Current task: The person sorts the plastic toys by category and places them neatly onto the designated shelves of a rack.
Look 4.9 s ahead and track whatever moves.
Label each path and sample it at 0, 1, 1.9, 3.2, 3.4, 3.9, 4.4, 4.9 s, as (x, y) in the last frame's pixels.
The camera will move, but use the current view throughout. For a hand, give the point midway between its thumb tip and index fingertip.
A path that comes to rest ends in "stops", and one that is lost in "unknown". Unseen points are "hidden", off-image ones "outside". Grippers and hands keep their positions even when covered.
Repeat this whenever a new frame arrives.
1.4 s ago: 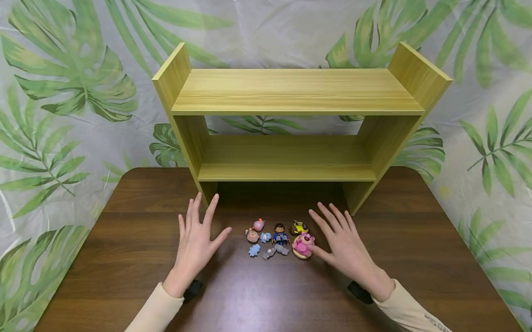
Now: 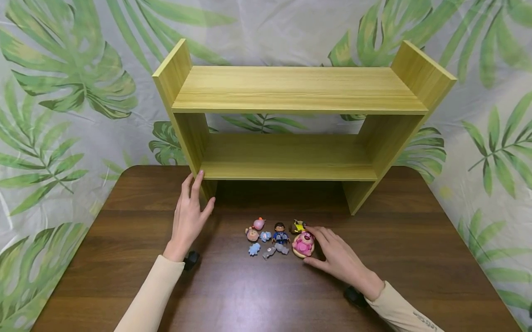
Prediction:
pink bear toy: (303, 244) (303, 244) (303, 234) (286, 211) (282, 206) (273, 195) (261, 184) (253, 176)
right hand: (307, 243) (307, 242) (307, 233) (289, 209) (285, 204) (276, 193) (264, 182) (257, 173)

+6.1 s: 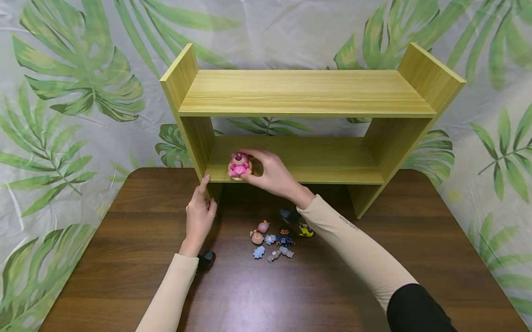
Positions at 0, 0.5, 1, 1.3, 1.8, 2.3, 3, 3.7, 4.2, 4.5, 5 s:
pink bear toy: (239, 165) (234, 162) (228, 161) stops
right hand: (244, 164) (237, 159) (233, 157) (232, 156) (233, 155) (239, 156) (263, 162) (286, 174) (298, 187) (301, 195) (307, 206)

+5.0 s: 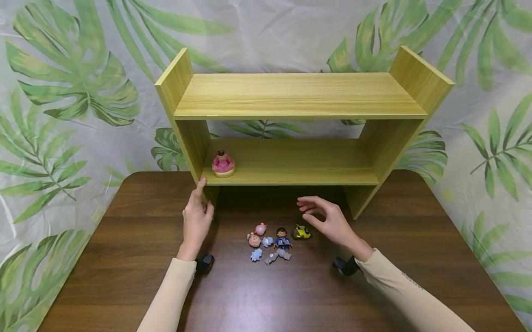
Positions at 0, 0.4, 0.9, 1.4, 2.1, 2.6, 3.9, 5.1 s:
yellow minion toy: (302, 232) (302, 232) (302, 232) (301, 231) (301, 232) (303, 225) (299, 218) (289, 207)
right hand: (303, 207) (307, 214) (308, 223) (307, 228) (306, 229) (307, 222) (301, 214) (293, 202)

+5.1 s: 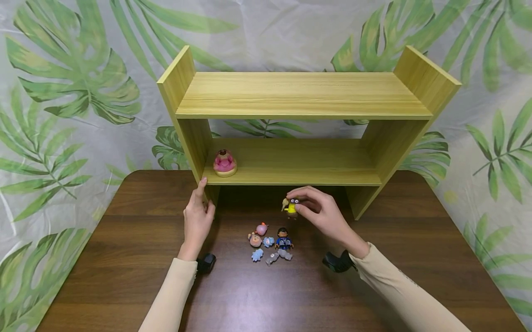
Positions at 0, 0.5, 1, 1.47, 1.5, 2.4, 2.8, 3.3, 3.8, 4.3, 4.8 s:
yellow minion toy: (292, 207) (285, 200) (282, 193) (278, 187) (278, 186) (270, 174) (266, 169) (262, 165) (259, 162) stops
right hand: (295, 202) (289, 194) (285, 187) (282, 180) (281, 180) (274, 169) (270, 164) (267, 161) (263, 158) stops

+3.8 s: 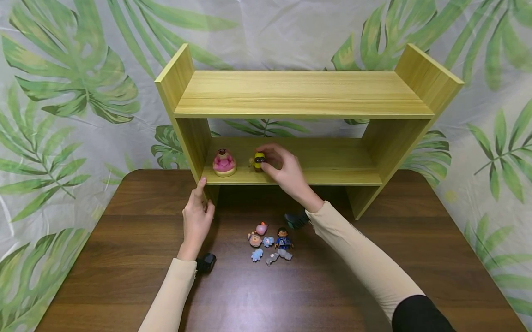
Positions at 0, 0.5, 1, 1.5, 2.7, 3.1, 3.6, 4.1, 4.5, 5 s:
right hand: (262, 158) (260, 157) (259, 157) (263, 157) (290, 177) (292, 182) (293, 190) (292, 200) (292, 208) (289, 220)

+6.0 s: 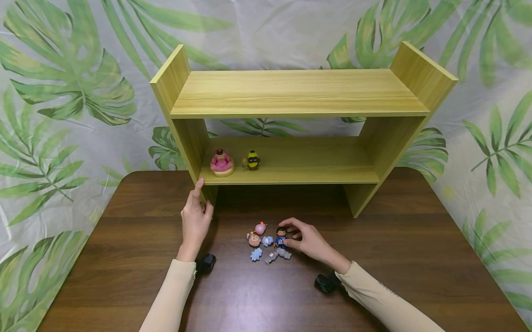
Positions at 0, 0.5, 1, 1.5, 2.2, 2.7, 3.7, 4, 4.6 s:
toy man in blue shirt: (281, 239) (282, 238) (283, 239) (286, 230) (288, 220) (290, 212) (290, 190) (289, 185) (289, 174)
right hand: (285, 232) (284, 234) (284, 235) (289, 225) (290, 216) (291, 209) (293, 189) (292, 184) (291, 173)

